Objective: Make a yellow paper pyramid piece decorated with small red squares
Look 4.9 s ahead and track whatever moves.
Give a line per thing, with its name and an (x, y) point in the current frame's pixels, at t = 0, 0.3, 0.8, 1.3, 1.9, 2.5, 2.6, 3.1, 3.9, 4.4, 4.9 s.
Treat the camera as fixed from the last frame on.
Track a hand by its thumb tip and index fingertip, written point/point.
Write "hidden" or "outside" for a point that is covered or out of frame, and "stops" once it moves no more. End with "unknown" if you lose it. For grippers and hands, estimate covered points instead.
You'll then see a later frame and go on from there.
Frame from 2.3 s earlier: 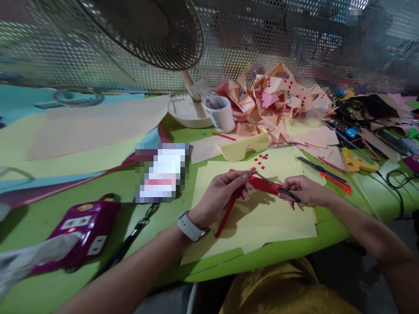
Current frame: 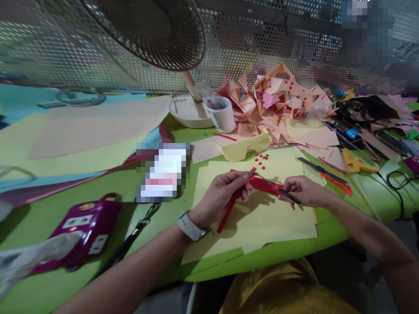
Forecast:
black-handled scissors: (278, 188) (278, 189) (279, 185) (279, 188) (278, 188) (279, 186) (279, 185) (281, 180) (278, 188) stops
narrow red paper strip: (233, 200) (233, 199) (234, 195) (234, 195) (234, 196) (234, 193) stops
right hand: (276, 202)/(286, 197) (276, 201)/(286, 197) (277, 194)/(287, 193) (275, 199)/(286, 196) (274, 201)/(285, 196) (275, 197)/(286, 194) (275, 196)/(287, 193) (278, 191)/(288, 192) (275, 199)/(287, 196) stops

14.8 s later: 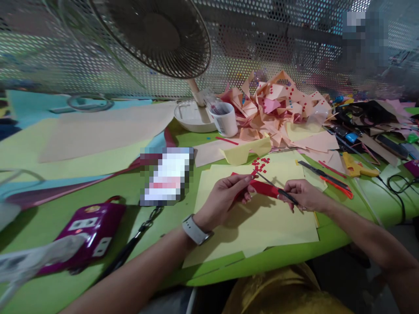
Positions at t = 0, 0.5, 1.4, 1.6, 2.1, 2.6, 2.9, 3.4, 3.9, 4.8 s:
narrow red paper strip: (243, 188) (243, 186) (244, 189) (244, 189) (246, 184) (245, 183) (245, 184) (248, 179) stops

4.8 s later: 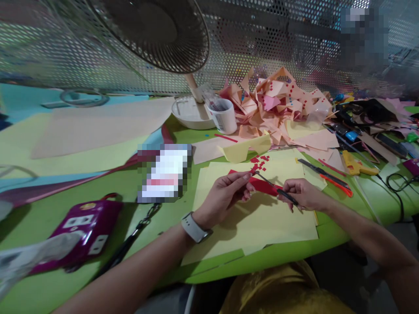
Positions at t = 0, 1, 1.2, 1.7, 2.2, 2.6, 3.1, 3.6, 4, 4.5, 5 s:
narrow red paper strip: (249, 177) (249, 177) (249, 177) (252, 174) stops

